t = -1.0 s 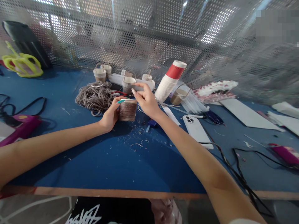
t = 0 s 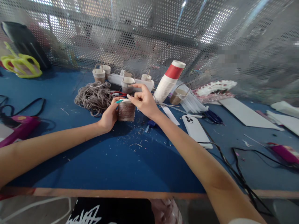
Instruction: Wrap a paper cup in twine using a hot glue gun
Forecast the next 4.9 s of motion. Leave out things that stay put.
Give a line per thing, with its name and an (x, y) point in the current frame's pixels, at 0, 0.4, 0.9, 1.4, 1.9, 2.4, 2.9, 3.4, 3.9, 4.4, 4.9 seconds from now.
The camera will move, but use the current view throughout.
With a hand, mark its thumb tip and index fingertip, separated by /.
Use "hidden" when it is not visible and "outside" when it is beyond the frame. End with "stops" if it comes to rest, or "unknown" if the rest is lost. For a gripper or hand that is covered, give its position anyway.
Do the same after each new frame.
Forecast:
twine-wrapped paper cup: (126, 111) (126, 111) (126, 110) (126, 111) (125, 111) (126, 111) (126, 111) (126, 111) (126, 111) (125, 110) (123, 104)
left hand: (119, 102)/(122, 101) (121, 104)/(121, 101) (120, 103)/(120, 101) (120, 103)/(120, 101) (121, 103)/(120, 101) (122, 105)/(119, 102) (120, 104)/(120, 101) (120, 104)/(121, 101) (120, 101)/(120, 102) (120, 99)/(119, 100) (128, 108)/(118, 94)
right hand: (127, 96)/(130, 87) (126, 97)/(129, 86) (127, 102)/(130, 88) (129, 104)/(130, 89) (130, 106)/(129, 91) (132, 107)/(128, 94) (133, 107)/(128, 94) (131, 107)/(128, 95) (132, 107)/(128, 95) (126, 123)/(125, 99) (127, 113)/(125, 89)

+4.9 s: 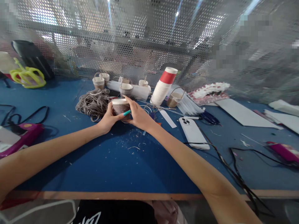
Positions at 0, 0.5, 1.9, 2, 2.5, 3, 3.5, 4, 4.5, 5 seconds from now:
twine-wrapped paper cup: (121, 109) (112, 103) (121, 110) (121, 110) (127, 112) stops
blue hot glue gun: (145, 128) (145, 128) (167, 103) (159, 108) (150, 117) stops
left hand: (125, 112)/(116, 100) (110, 101)/(107, 97) (128, 118)/(119, 98) (128, 118)/(119, 99) (130, 122)/(124, 103) (130, 122)/(124, 103) stops
right hand: (124, 117)/(122, 95) (115, 134)/(112, 118) (164, 104)/(160, 109) (153, 111)/(151, 115) (139, 122)/(144, 124) (138, 122)/(140, 128) (146, 121)/(141, 124) (148, 123)/(144, 128) (146, 124)/(143, 129) (146, 124)/(143, 130)

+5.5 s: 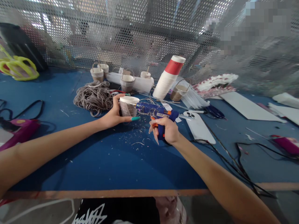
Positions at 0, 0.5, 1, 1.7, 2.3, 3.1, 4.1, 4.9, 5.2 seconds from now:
blue hot glue gun: (159, 113) (160, 112) (161, 112) (161, 112) (161, 112) (162, 113) (164, 112) (165, 108) (157, 117)
left hand: (133, 119)/(125, 97) (133, 119)/(126, 97) (132, 118)/(126, 97) (130, 115)/(127, 96) (129, 115)/(127, 100) (129, 116)/(129, 101) (126, 114)/(129, 103) (129, 112)/(122, 91) (128, 113)/(121, 89)
right hand: (152, 118)/(149, 125) (153, 119)/(151, 126) (153, 119)/(150, 126) (155, 119)/(151, 125) (155, 119)/(151, 125) (155, 119)/(152, 126) (156, 118)/(155, 127) (158, 112)/(162, 115) (153, 122)/(160, 116)

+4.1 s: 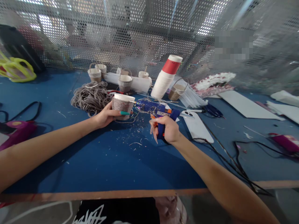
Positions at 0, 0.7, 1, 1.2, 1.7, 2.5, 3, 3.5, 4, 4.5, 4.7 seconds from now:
twine-wrapped paper cup: (122, 106) (121, 104) (122, 103) (124, 104) (125, 104) (128, 107) (131, 114) (130, 117) (129, 117) (128, 115) (127, 114)
blue hot glue gun: (159, 111) (162, 107) (154, 116) (150, 120) (149, 122) stops
left hand: (123, 114)/(127, 103) (126, 112)/(120, 91) (125, 113)/(118, 90) (126, 114)/(118, 89) (127, 116)/(122, 92) (129, 111)/(125, 90) (130, 116)/(134, 96) (129, 117)/(135, 98) (127, 115)/(136, 98) (126, 114)/(134, 97) (125, 112)/(134, 96)
right hand: (152, 117)/(152, 126) (155, 112)/(159, 115) (151, 122)/(157, 115) (148, 124)/(158, 116) (133, 123)/(147, 115) (141, 118)/(150, 111) (145, 117)/(150, 123) (144, 122)/(146, 110) (147, 120)/(142, 108) (148, 121)/(145, 110) (147, 123)/(144, 110)

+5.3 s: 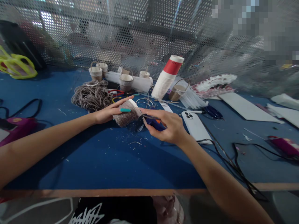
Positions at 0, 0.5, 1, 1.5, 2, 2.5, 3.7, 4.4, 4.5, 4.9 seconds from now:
twine-wrapped paper cup: (127, 113) (126, 112) (125, 111) (125, 109) (124, 107) (123, 106) (121, 103) (120, 103) (120, 104) (123, 106)
left hand: (125, 111)/(135, 96) (123, 109)/(134, 96) (122, 107)/(132, 93) (120, 103)/(132, 93) (118, 99)/(130, 97) (117, 98)/(129, 95) (114, 93)/(130, 96) (112, 91)/(130, 98) (112, 90)/(131, 100) (114, 96)/(129, 102)

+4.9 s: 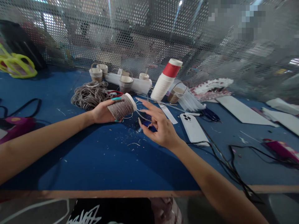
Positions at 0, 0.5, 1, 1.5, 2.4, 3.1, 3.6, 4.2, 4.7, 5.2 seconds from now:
twine-wrapped paper cup: (122, 107) (122, 107) (121, 105) (120, 102) (112, 93) (122, 117) (123, 114) (124, 110) (125, 112) (125, 113)
blue hot glue gun: (148, 125) (148, 125) (148, 125) (148, 125) (148, 125) (153, 119) (188, 95) (163, 105) (157, 113) (156, 113)
left hand: (114, 97)/(129, 103) (116, 96)/(130, 102) (114, 94)/(130, 102) (112, 91)/(129, 99) (105, 87)/(116, 90) (115, 106)/(135, 111) (114, 100)/(133, 106) (119, 112)/(129, 106) (122, 116)/(131, 105) (123, 117)/(131, 105)
right hand: (143, 125)/(142, 111) (142, 125)/(138, 123) (141, 126)/(137, 124) (140, 130)/(135, 128) (129, 158)/(124, 148) (157, 128)/(159, 122) (179, 88)/(178, 97) (154, 112)/(152, 116) (143, 119)/(153, 128) (143, 120)/(150, 129)

